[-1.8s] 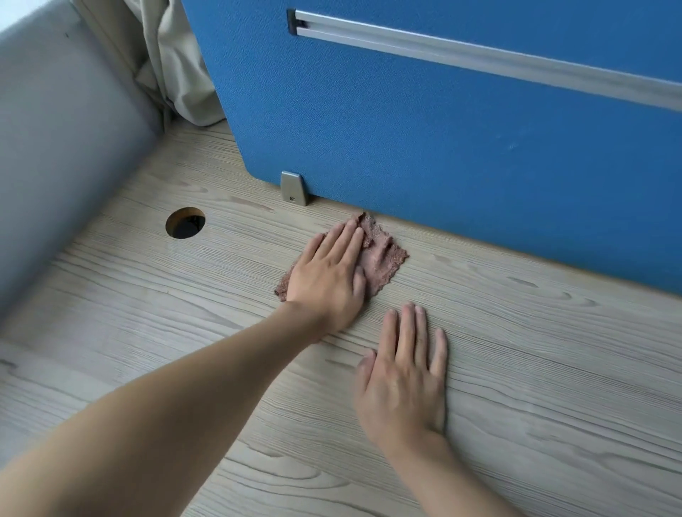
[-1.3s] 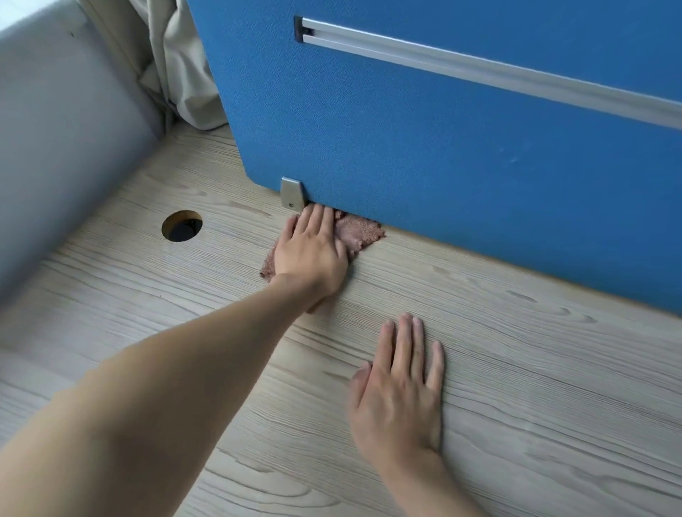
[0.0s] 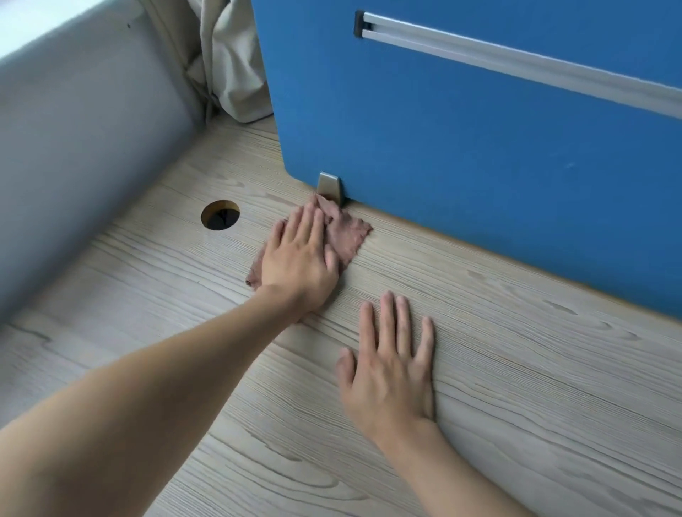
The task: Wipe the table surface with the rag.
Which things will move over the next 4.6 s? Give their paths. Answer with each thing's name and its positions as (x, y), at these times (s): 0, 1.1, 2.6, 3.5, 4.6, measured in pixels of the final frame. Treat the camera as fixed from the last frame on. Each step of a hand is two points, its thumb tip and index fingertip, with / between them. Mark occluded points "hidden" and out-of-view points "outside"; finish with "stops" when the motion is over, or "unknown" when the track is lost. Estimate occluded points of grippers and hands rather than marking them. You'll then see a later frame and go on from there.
pinkish-brown rag: (318, 249) (300, 270) (261, 361) (228, 392) outside
left hand: (329, 242)/(315, 205) (305, 266)/(294, 225) (270, 366)/(262, 310) (233, 394)/(222, 335) outside/(147, 443)
right hand: (351, 354)/(375, 310) (349, 350)/(373, 307) (302, 437)/(329, 376) (276, 500)/(309, 427) (272, 501)/(305, 423)

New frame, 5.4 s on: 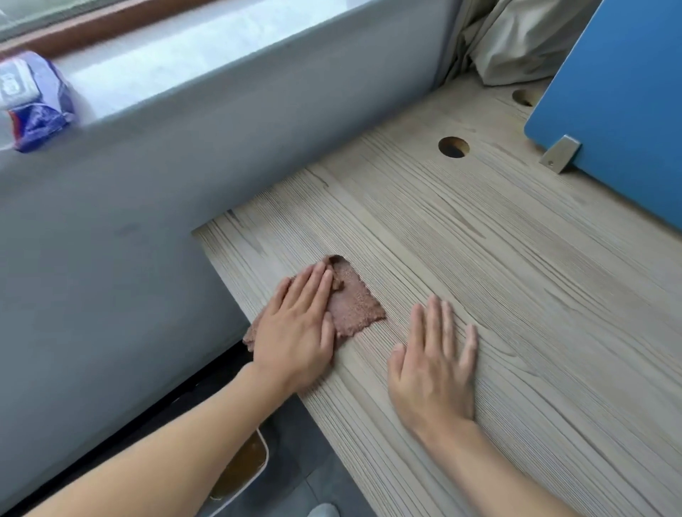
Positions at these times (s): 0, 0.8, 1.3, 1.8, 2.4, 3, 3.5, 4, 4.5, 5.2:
pinkish-brown rag: (325, 308) (333, 284) (355, 278) (374, 246) (399, 224) (394, 234) (389, 231) (393, 221) (417, 174) (437, 165)
left hand: (331, 308)/(325, 267) (347, 286)/(340, 247) (370, 287)/(367, 249) (386, 250)/(386, 213) (413, 227)/(411, 191) (394, 207)/(394, 203) (380, 235)/(369, 216) (381, 224)/(360, 217) (377, 160)/(384, 189) (409, 145)/(400, 151)
right hand: (403, 346)/(426, 306) (418, 316)/(443, 282) (418, 319)/(441, 288) (445, 272)/(466, 247) (443, 274)/(465, 249) (450, 260)/(458, 251) (408, 194)/(411, 199) (437, 159)/(430, 182) (496, 123)/(481, 141) (473, 121)/(467, 127)

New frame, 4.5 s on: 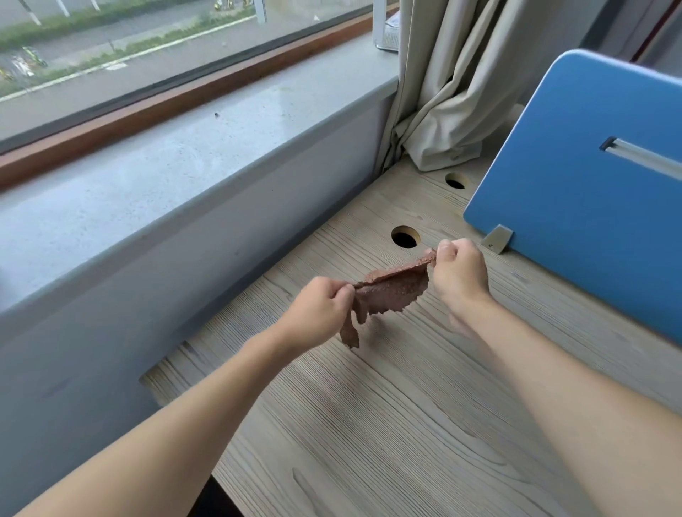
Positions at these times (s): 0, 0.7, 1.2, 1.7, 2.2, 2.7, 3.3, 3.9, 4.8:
pinkish-brown rag: (386, 294) (408, 300) (456, 337) (443, 336) (409, 410) (367, 366) (366, 322) (364, 286) (388, 259)
left hand: (345, 287)/(357, 316) (377, 281)/(371, 289) (452, 341)/(424, 302) (376, 312)/(393, 314) (348, 381)/(350, 350) (398, 399)/(403, 355) (390, 335)/(399, 303) (396, 294)/(400, 265) (420, 256)/(423, 232)
right hand: (449, 239)/(438, 257) (434, 256)/(429, 262) (453, 285)/(443, 290) (479, 291)/(479, 313) (447, 392)/(462, 381) (452, 386)/(459, 359) (430, 344)/(440, 317) (429, 303)/(446, 283) (427, 303)/(445, 286)

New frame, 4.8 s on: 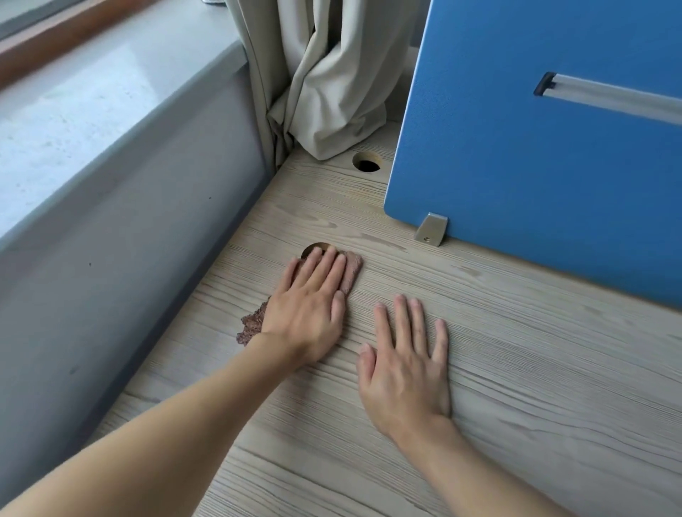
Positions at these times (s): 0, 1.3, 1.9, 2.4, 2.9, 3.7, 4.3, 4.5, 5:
pinkish-brown rag: (304, 302) (299, 265) (265, 268) (234, 265) (238, 277) (210, 320) (216, 334) (225, 356) (206, 369)
left hand: (342, 288)/(340, 248) (336, 253)/(323, 219) (305, 262)/(302, 228) (270, 255)/(266, 222) (272, 265)/(263, 229) (253, 309)/(245, 268) (258, 322)/(257, 279) (267, 354)/(267, 303) (250, 357)/(245, 307)
right hand: (369, 347)/(385, 309) (370, 346)/(386, 307) (369, 345)/(386, 308) (370, 345)/(386, 307) (370, 344)/(387, 307) (349, 385)/(358, 337) (350, 383)/(359, 333) stops

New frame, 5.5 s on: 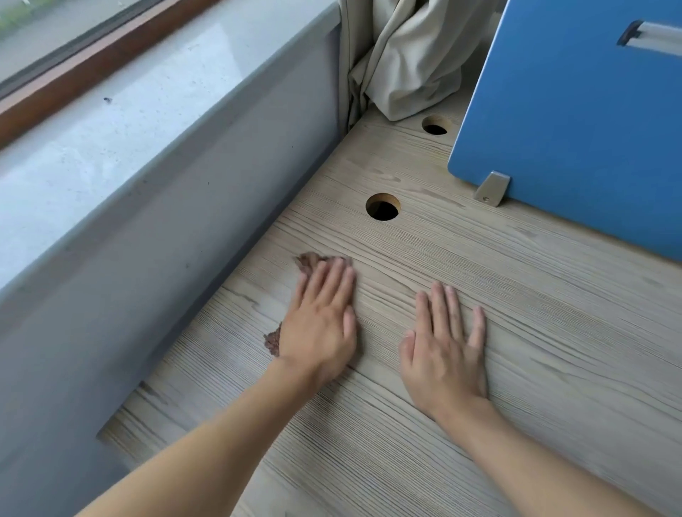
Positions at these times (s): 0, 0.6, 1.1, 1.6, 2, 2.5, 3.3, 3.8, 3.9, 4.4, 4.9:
pinkish-brown rag: (310, 303) (251, 293) (313, 342) (276, 344) (232, 329) (248, 353) (285, 403) (226, 392) (195, 373) (227, 413) (232, 465)
left hand: (352, 308)/(353, 265) (278, 281)/(271, 245) (352, 355)/(357, 307) (312, 344)/(310, 299) (265, 320)/(254, 279) (280, 355)/(280, 307) (320, 401)/(311, 347) (256, 393)/(260, 343) (227, 366)/(219, 319) (257, 413)/(256, 359) (271, 466)/(260, 404)
right hand: (412, 334)/(428, 295) (404, 352)/(414, 310) (402, 354)/(411, 314) (394, 373)/(408, 329) (394, 373)/(408, 329) (394, 375)/(406, 329) (374, 433)/(382, 372) (352, 439)/(365, 382) (351, 439)/(365, 383) (350, 439)/(363, 381) (331, 469)/(337, 406)

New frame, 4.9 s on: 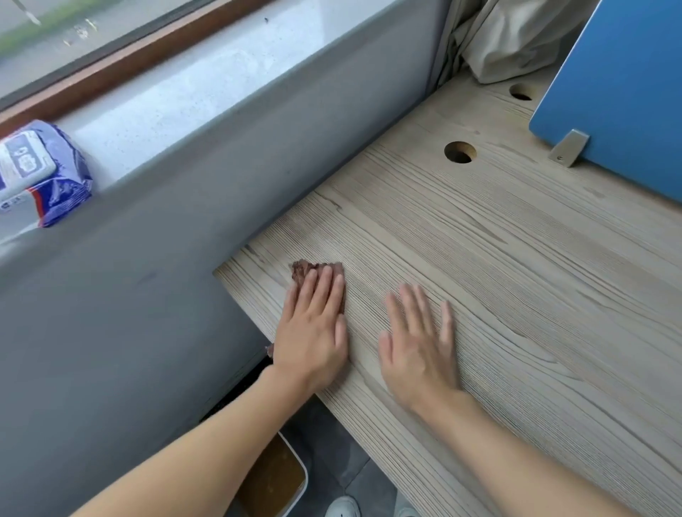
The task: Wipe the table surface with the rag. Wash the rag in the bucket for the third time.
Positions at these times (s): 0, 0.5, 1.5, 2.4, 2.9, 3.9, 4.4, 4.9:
pinkish-brown rag: (312, 305) (283, 300) (273, 290) (358, 351) (422, 323) (235, 459) (234, 509) (267, 462)
left hand: (342, 312)/(338, 271) (306, 313)/(309, 273) (295, 295)/(286, 256) (345, 322)/(352, 292) (380, 336)/(381, 293) (227, 472)/(243, 466) outside/(231, 500) (260, 472)/(255, 453)
right hand: (386, 327)/(396, 291) (367, 323)/(389, 297) (370, 326)/(382, 282) (381, 330)/(385, 286) (416, 320)/(431, 280) (245, 494)/(227, 449) (229, 501)/(216, 476) (258, 455)/(255, 446)

